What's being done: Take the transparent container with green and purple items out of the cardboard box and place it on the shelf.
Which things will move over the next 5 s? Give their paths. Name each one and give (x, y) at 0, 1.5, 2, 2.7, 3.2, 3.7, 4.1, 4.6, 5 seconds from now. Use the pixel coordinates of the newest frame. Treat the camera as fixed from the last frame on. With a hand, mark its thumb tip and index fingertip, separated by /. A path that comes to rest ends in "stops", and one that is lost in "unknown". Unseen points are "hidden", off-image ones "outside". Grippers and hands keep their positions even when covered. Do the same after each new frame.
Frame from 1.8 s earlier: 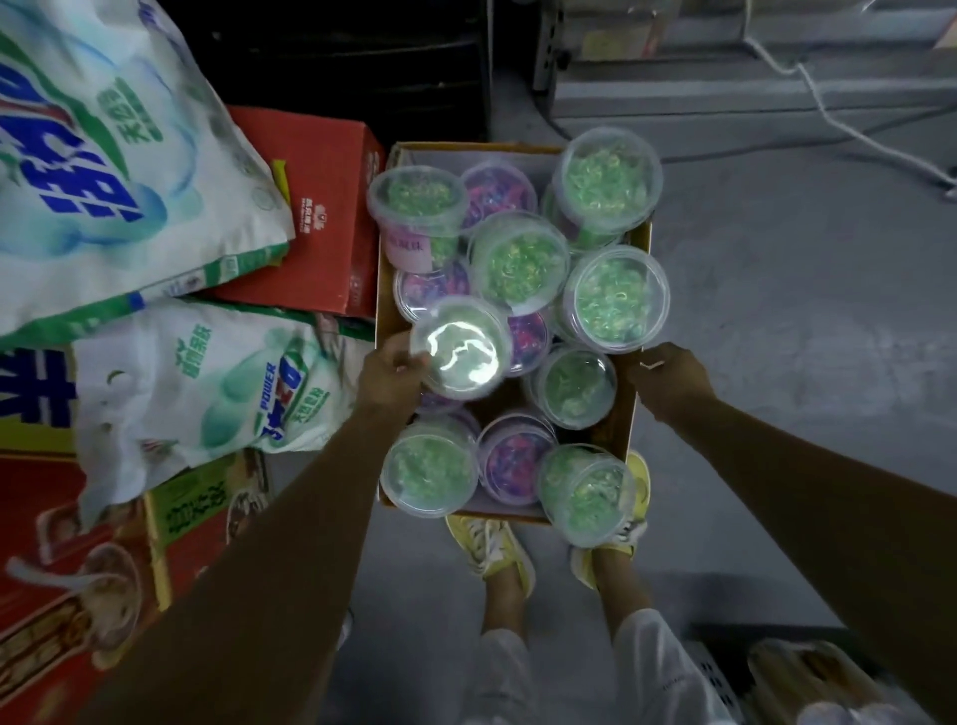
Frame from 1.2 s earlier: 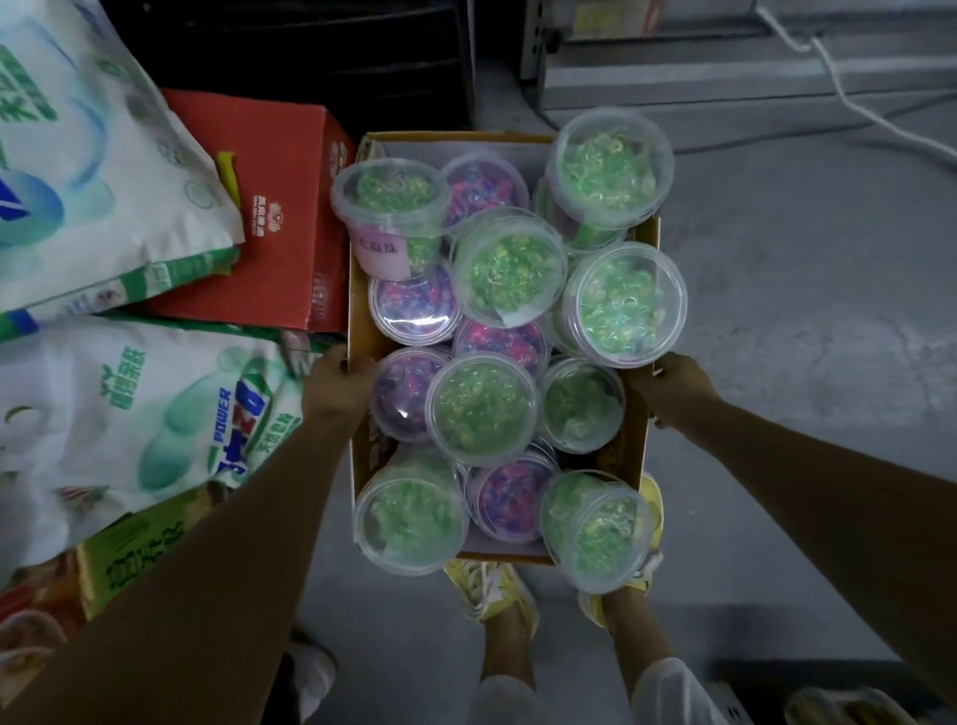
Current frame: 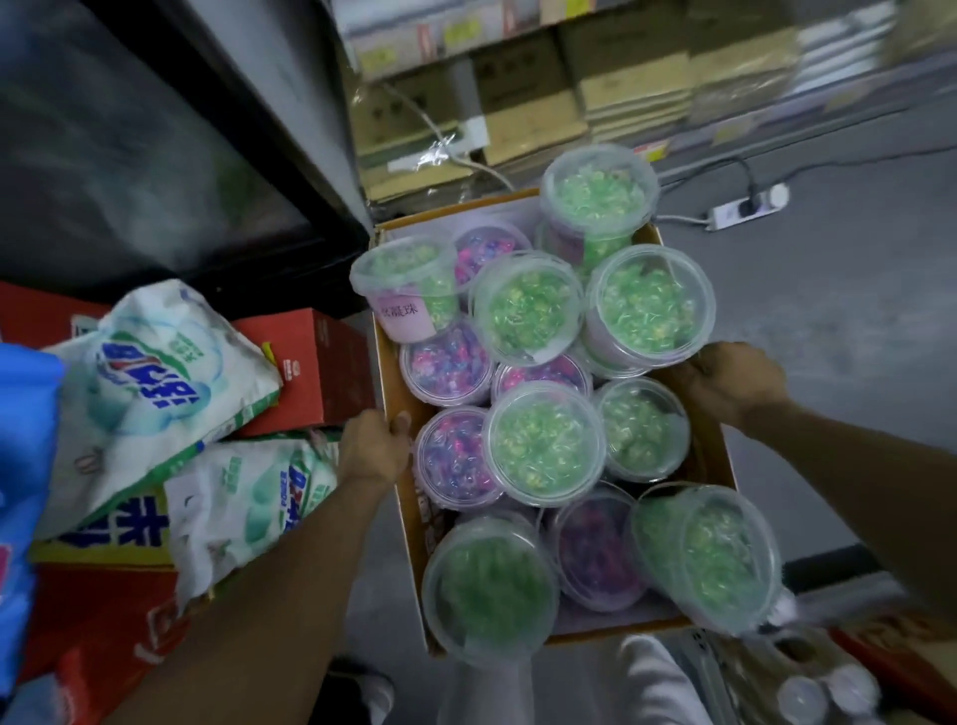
open cardboard box: (550, 422) outside outside outside hidden hidden hidden outside outside
clear tub of green pods: (544, 442) outside outside outside outside hidden hidden outside outside
clear tub of green pods: (709, 556) outside outside outside outside outside outside outside outside
clear tub of green pods: (598, 197) hidden hidden hidden hidden hidden hidden hidden outside
clear tub of green pods: (526, 308) hidden hidden hidden hidden hidden hidden outside outside
clear tub of green pods: (648, 305) hidden hidden hidden hidden hidden hidden hidden outside
clear tub of green pods: (407, 284) hidden hidden hidden hidden hidden hidden outside outside
left hand: (404, 409)/(387, 436) outside outside outside outside unknown

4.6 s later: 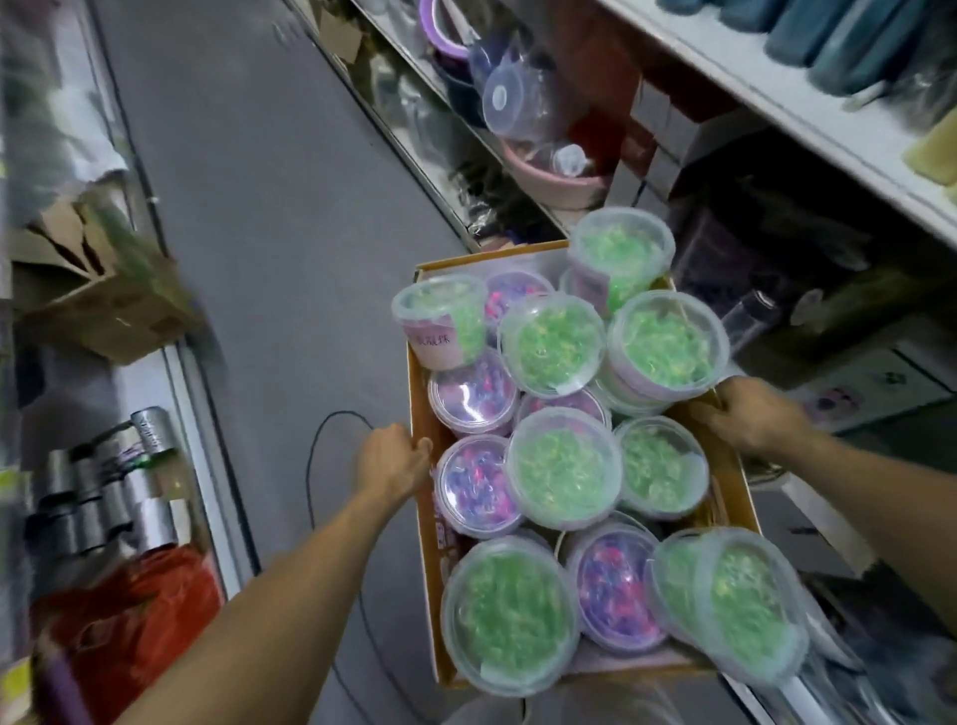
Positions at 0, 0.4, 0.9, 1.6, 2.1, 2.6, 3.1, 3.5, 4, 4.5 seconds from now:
open cardboard box: (576, 460) (599, 416) (615, 408) (616, 403) (615, 387) stops
clear tub of green pods: (564, 468) (595, 427) (617, 419) (628, 403) (634, 405) (613, 347) (424, 99) outside outside hidden
clear tub of green pods: (733, 602) (752, 476) (770, 450) (769, 448) (764, 441) (735, 373) (582, 170) outside hidden hidden
clear tub of green pods: (619, 254) (583, 251) (588, 253) (596, 250) stops
clear tub of green pods: (552, 344) (555, 332) (570, 329) (583, 319) stops
clear tub of green pods: (665, 347) (644, 311) (651, 306) (661, 298) stops
clear tub of green pods: (443, 320) (460, 336) (475, 343) (494, 334) stops
left hand: (420, 438)/(408, 462) (482, 428)/(477, 455) (516, 426)/(516, 452) (559, 415)/(526, 419) (620, 386)/(600, 396) (594, 341)/(575, 347) (386, 58)/(388, 78) outside outside unknown
right hand: (687, 399)/(713, 415) (677, 343)/(693, 343) (676, 334)/(686, 334) (727, 359)/(741, 350) (765, 463)/(793, 421) (788, 354)/(783, 347) (622, 106)/(629, 121) outside unknown

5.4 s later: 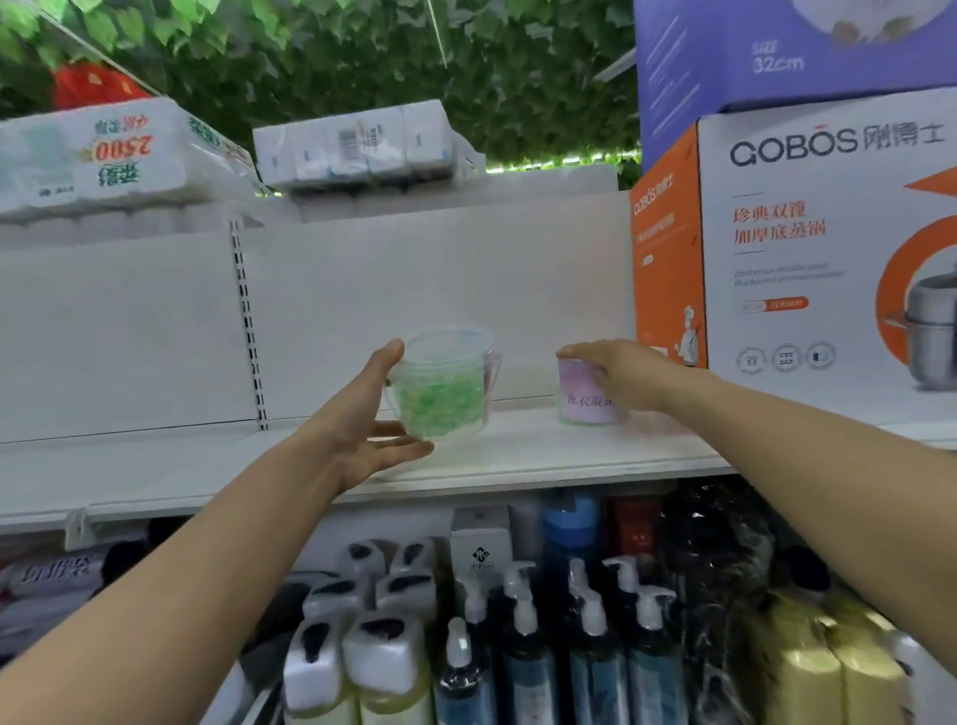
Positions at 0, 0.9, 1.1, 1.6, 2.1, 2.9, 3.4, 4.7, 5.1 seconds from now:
clear tub of green pods: (441, 383) (455, 415) (465, 415) (473, 396) stops
left hand: (406, 344)/(412, 379) (404, 348)/(399, 363) (478, 381)/(462, 361) (445, 375)/(466, 364) (487, 385)/(472, 342) outside outside outside outside
right hand: (615, 371)/(556, 352) (584, 386)/(566, 381) (601, 379)/(585, 374) (609, 390)/(583, 365) (601, 382)/(582, 353) outside outside outside outside

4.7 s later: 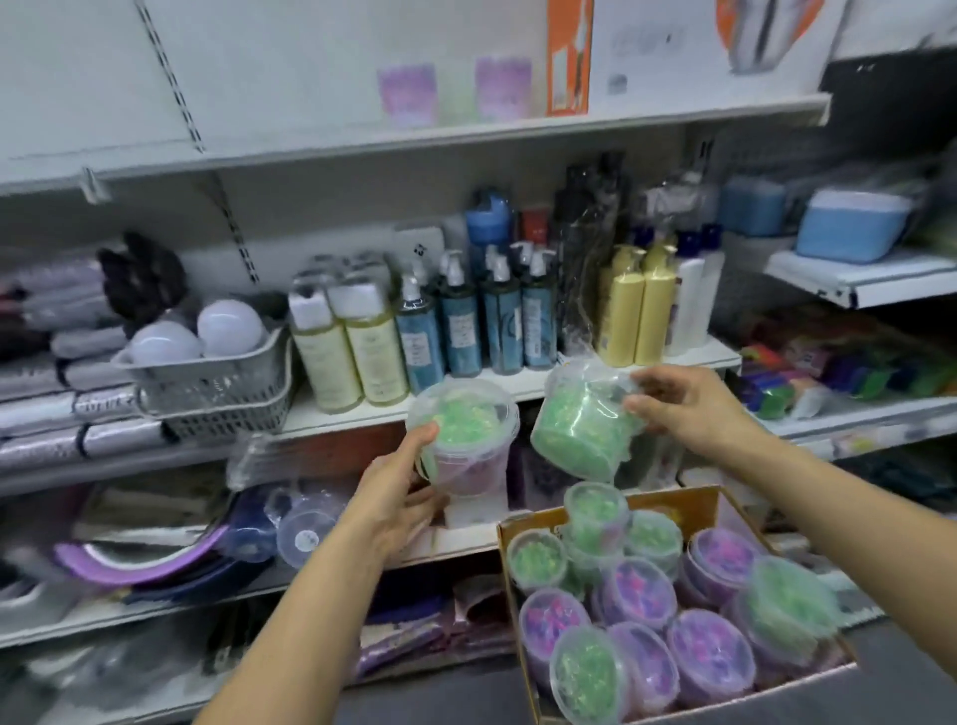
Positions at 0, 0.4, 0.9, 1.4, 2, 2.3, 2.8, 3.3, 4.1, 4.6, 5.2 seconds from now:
clear tub of green pods: (464, 435) (324, 305) (27, 108) (41, 75) (106, 64) (138, 75) (192, 82) (213, 110) (254, 120) (258, 114) (258, 114)
clear tub of green pods: (588, 420) (477, 302) (180, 48) (237, 93) (248, 93) (278, 98) (316, 103) (303, 98) (316, 106) (326, 107) (326, 107)
left hand: (437, 425)/(435, 448) (283, 284)/(303, 331) outside/(48, 137) outside/(54, 94) (59, 23)/(103, 86) (95, 30)/(125, 88) (163, 40)/(176, 88) (150, 34)/(153, 47) (223, 95)/(228, 67) (195, 138)/(200, 116) (472, 395)/(476, 384)
right hand: (625, 403)/(623, 381) (531, 279)/(522, 258) (234, 13)/outside (182, 38)/(233, 58) (244, 59)/(265, 64) (274, 71)/(271, 57) (306, 69)/(300, 65) (307, 81)/(295, 49) (312, 94)/(297, 65) (289, 122)/(280, 97) (546, 362)/(540, 353)

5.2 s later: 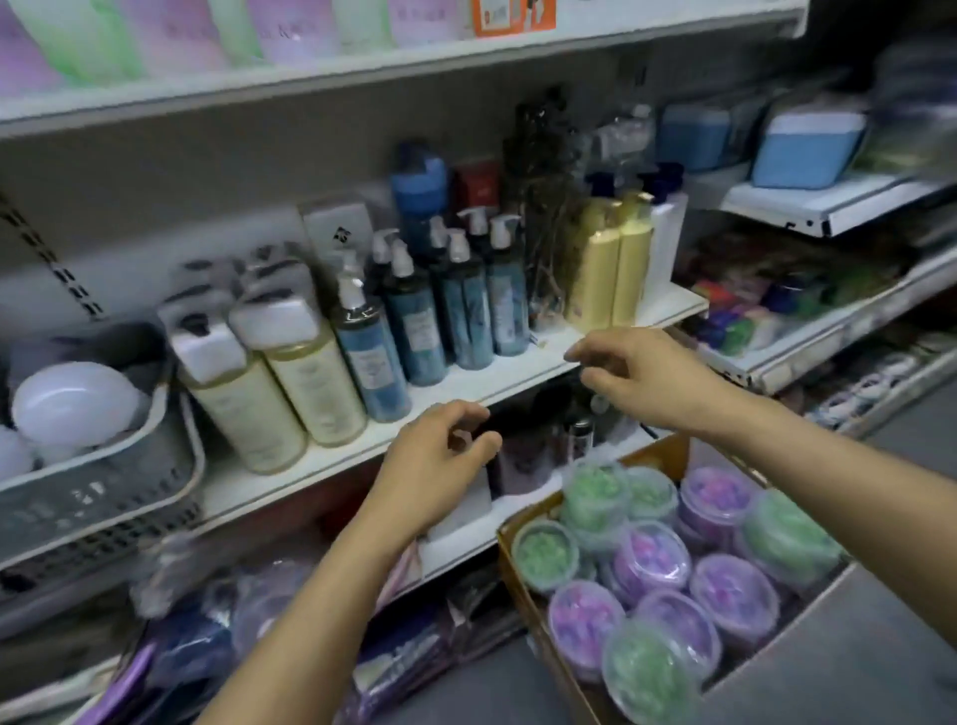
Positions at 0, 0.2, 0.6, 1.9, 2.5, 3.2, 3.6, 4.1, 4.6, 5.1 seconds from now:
clear tub of green pods: (595, 498) (595, 498) (595, 498) (479, 504) (10, 383) outside outside outside outside outside
clear tub of green pods: (649, 671) (649, 671) (661, 661) (627, 476) (384, 263) outside outside outside outside outside
left hand: (498, 434)/(492, 414) (564, 519)/(559, 512) (594, 544)/(588, 552) (437, 484)/(439, 500) outside unknown
right hand: (580, 369)/(564, 357) (643, 471)/(627, 462) (641, 618)/(656, 619) (646, 415)/(633, 448) (413, 170)/(414, 259) outside outside outside outside outside

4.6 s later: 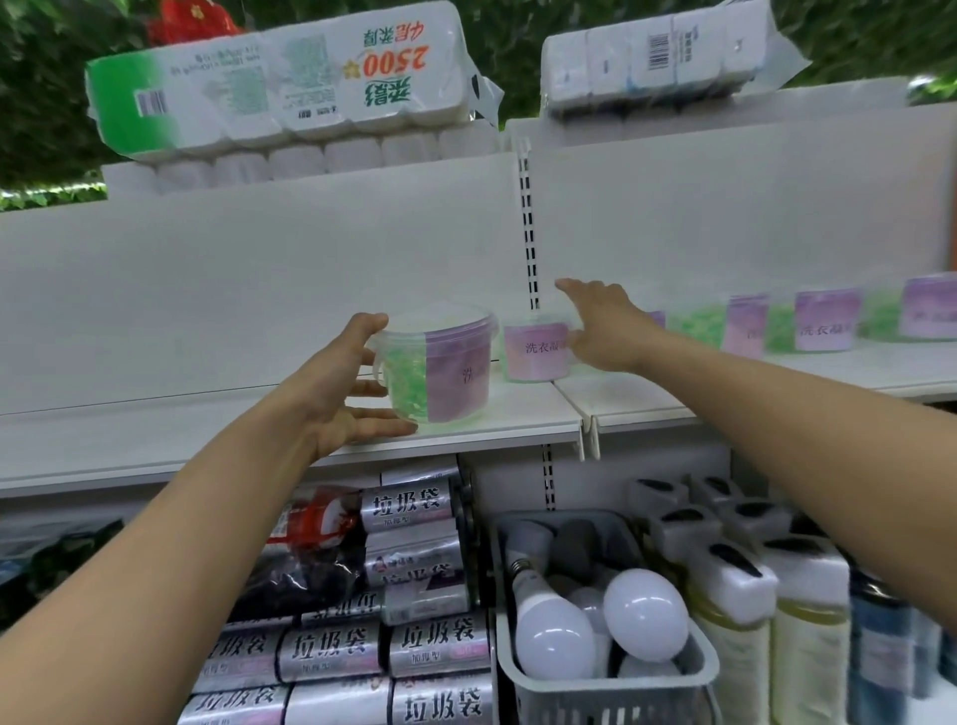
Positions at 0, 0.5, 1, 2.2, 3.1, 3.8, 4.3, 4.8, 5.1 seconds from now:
clear tub of green pods: (435, 365) (639, 353) (693, 353) (601, 362) stops
left hand: (392, 323)/(400, 363) (594, 300)/(595, 342) (737, 332)/(690, 289) outside outside outside outside outside outside
right hand: (581, 331)/(562, 285) (822, 323)/(780, 314) (842, 344)/(798, 327) outside outside outside outside outside outside

